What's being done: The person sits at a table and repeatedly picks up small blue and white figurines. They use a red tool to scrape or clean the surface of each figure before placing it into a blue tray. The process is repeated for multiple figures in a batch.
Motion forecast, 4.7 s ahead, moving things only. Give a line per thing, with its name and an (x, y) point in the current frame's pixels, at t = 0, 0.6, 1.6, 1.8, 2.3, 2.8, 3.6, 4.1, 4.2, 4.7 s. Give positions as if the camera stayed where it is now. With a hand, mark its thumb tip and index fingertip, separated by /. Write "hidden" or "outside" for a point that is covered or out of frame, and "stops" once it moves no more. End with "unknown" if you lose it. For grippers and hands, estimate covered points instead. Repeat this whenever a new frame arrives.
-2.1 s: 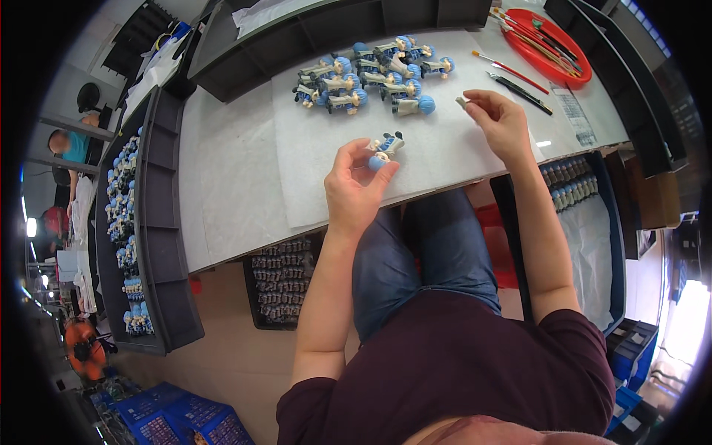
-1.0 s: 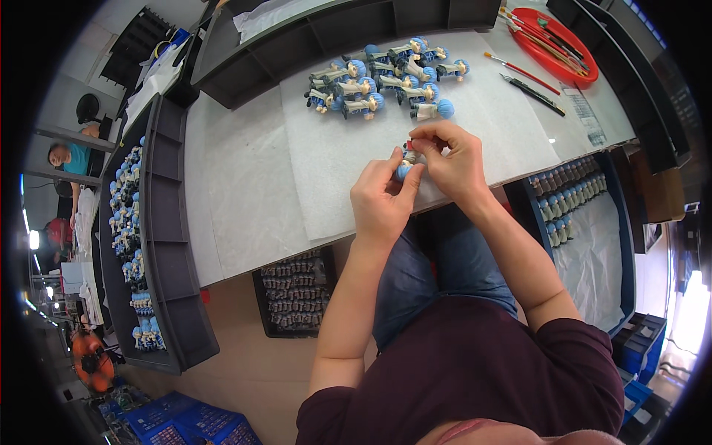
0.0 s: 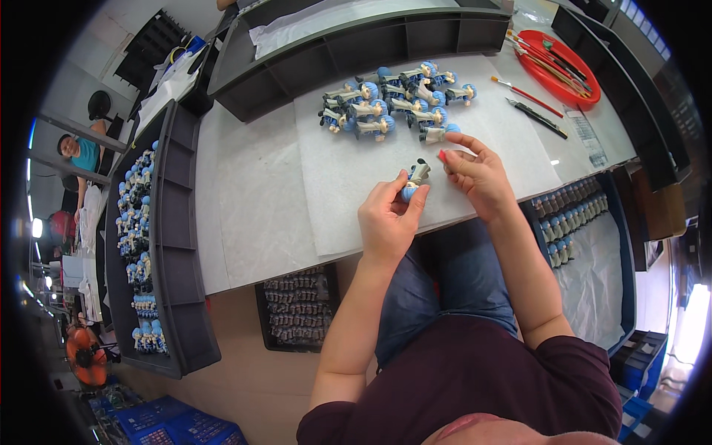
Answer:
small red and grey scraping block: (443, 156) (430, 162) (432, 154) (430, 156) (420, 168) (433, 162) (421, 174) (419, 185) (426, 166) (501, 118)
left hand: (424, 189)/(407, 173) (431, 188)/(414, 170) (431, 183)/(414, 168) (429, 186)/(412, 171) (426, 191)/(411, 174) (424, 192)/(408, 175) (427, 202)/(408, 172) (425, 195)/(403, 174) (424, 196)/(403, 174) (426, 205)/(412, 172)
right hand: (447, 150)/(446, 137) (434, 161)/(436, 154) (435, 150)/(443, 153) (434, 153)/(440, 155) (427, 163)/(432, 162) (434, 160)/(443, 155) (427, 168)/(437, 165) (430, 173)/(441, 168) (428, 170)/(439, 164) (501, 117)/(513, 110)

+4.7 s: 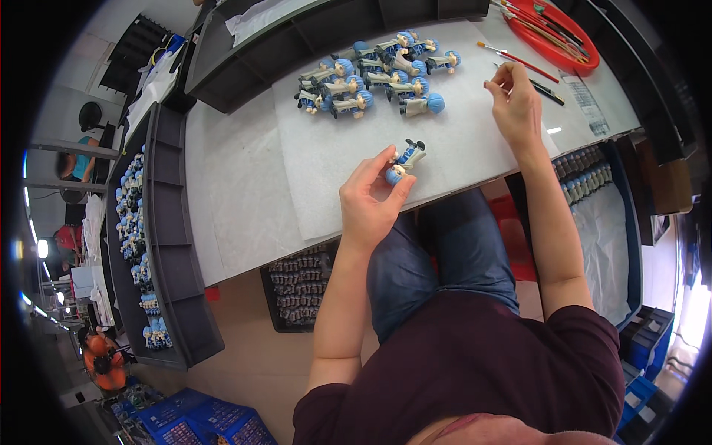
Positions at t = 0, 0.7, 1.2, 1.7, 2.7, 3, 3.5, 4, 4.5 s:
blue-haired figurine in white coat: (405, 161) (386, 158) (387, 163) (392, 166) (384, 169) (391, 170) (589, 216) (579, 217) hidden
left hand: (411, 180)/(393, 147) (369, 161)/(366, 140) (364, 157)/(368, 141) (375, 159)/(374, 142) (374, 175)/(357, 139) (357, 184)/(341, 147) (349, 178)/(341, 150) (359, 179)/(355, 157) (383, 171)/(381, 151)
right hand: (489, 83)/(500, 76) (397, 167)/(391, 148) (398, 186)/(392, 155) (399, 192)/(394, 149) (398, 191)/(394, 145) (401, 180)/(397, 155) (588, 219)/(592, 217) (580, 214)/(585, 213) (437, 115)/(435, 86)

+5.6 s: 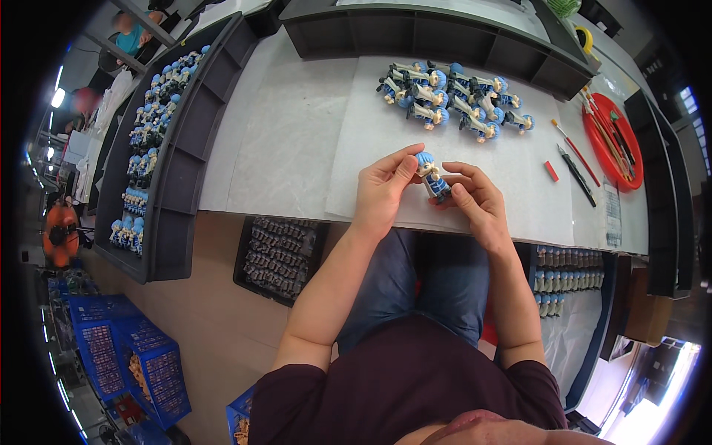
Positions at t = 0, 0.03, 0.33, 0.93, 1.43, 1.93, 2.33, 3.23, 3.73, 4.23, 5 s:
small red and grey scraping block: (552, 171) (552, 171) (552, 171) (552, 171) (552, 171) (552, 171) (552, 171) (553, 171) (524, 172) (455, 175) (459, 171)
left hand: (411, 157)/(422, 147) (411, 157)/(422, 147) (411, 155)/(422, 147) (418, 159)/(425, 146) (418, 173)/(417, 141) (417, 177)/(418, 140) (419, 181)/(421, 144) (424, 173)/(426, 152) (424, 174)/(429, 154) (429, 180)/(434, 157) (428, 182)/(432, 158)
right hand: (453, 184)/(444, 164) (453, 184)/(443, 165) (446, 191)/(441, 164) (442, 197)/(452, 159) (439, 195)/(451, 156) (439, 195)/(452, 157) (443, 192)/(449, 159) (546, 168)/(557, 150) (533, 171)/(522, 158) (459, 170)/(457, 152) (446, 167)/(458, 149)

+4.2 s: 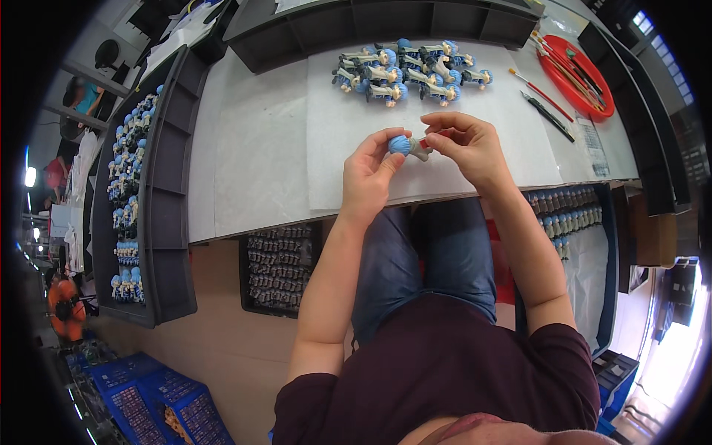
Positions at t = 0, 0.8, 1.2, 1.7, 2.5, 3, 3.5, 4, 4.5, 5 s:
small red and grey scraping block: (426, 142) (431, 136) (432, 140) (433, 142) (453, 152) (448, 140) (437, 148) (447, 133) stops
left hand: (403, 154)/(402, 131) (402, 157)/(400, 132) (404, 162)/(400, 138) (409, 168)/(401, 141) (406, 165)/(398, 141) (404, 167)/(397, 142) (403, 169)/(396, 142) (402, 157)/(395, 138) (408, 150)/(402, 129) (409, 144)/(402, 125)
right hand: (429, 137)/(423, 121) (416, 137)/(423, 117) (417, 132)/(437, 120) (418, 138)/(439, 128) (428, 149)/(452, 140) (427, 138)/(450, 132) (418, 145)/(433, 138) (448, 139)/(461, 128) (451, 137)/(461, 125) (447, 131)/(457, 122)

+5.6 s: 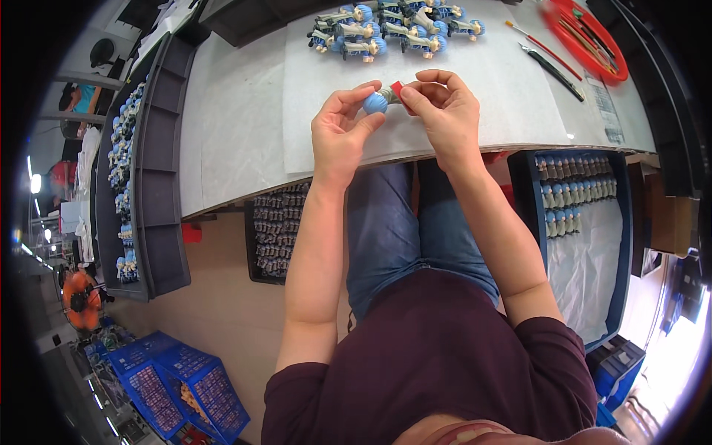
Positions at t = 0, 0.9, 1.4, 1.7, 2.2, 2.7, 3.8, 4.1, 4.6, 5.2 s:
small red and grey scraping block: (399, 91) (384, 91) (395, 87) (394, 84) (393, 82) (396, 86) (376, 89) (381, 90) (422, 100) (421, 107)
left hand: (381, 113)/(373, 89) (384, 116)/(376, 91) (397, 113)/(390, 93) (400, 110)/(393, 92) (402, 108)/(394, 90) (401, 110)/(395, 92) (383, 115)/(376, 96) (385, 116)/(376, 97) (375, 108)/(368, 93) (375, 110)/(369, 92)
right hand: (404, 89)/(417, 76) (396, 91)/(418, 86) (402, 85)/(430, 83) (402, 81)/(431, 80) (400, 77)/(427, 75) (402, 83)/(433, 79) (390, 87)/(415, 77) (394, 89)/(422, 84) (427, 93)/(459, 97) (430, 100)/(446, 99)

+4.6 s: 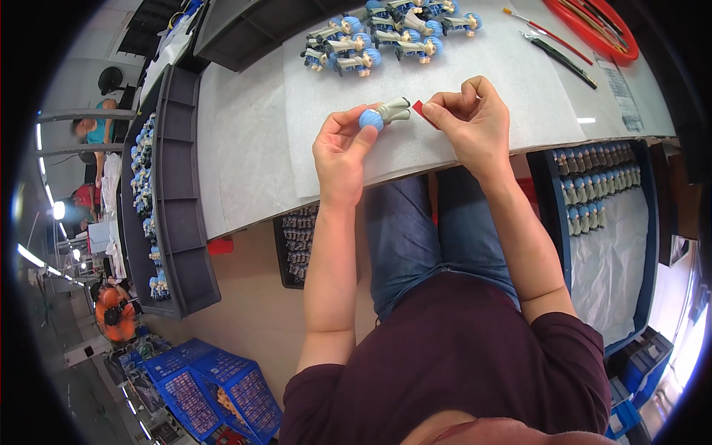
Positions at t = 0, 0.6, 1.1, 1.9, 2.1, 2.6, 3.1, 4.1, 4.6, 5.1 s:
small red and grey scraping block: (423, 111) (423, 118) (453, 96) (496, 67) stops
blue-haired figurine in white coat: (384, 115) (384, 117) (382, 118) (391, 123) (388, 128) (390, 129) (393, 130) (608, 211) hidden hidden
left hand: (376, 125)/(367, 110) (377, 127)/(368, 109) (361, 118)/(367, 97) (370, 121)/(366, 97) (367, 127)/(360, 96) (365, 123)/(361, 96) (370, 115)/(375, 101) (348, 122)/(353, 109) (385, 129)/(389, 114) (386, 121)/(387, 101)
right hand: (426, 104)/(461, 104) (431, 110)/(447, 108) (448, 88)/(457, 67) (410, 144)/(411, 100) (405, 143)/(406, 101) (396, 161)/(401, 111) (392, 161)/(400, 108) (608, 214)/(612, 213) (602, 136)/(609, 125) (409, 60)/(398, 32)

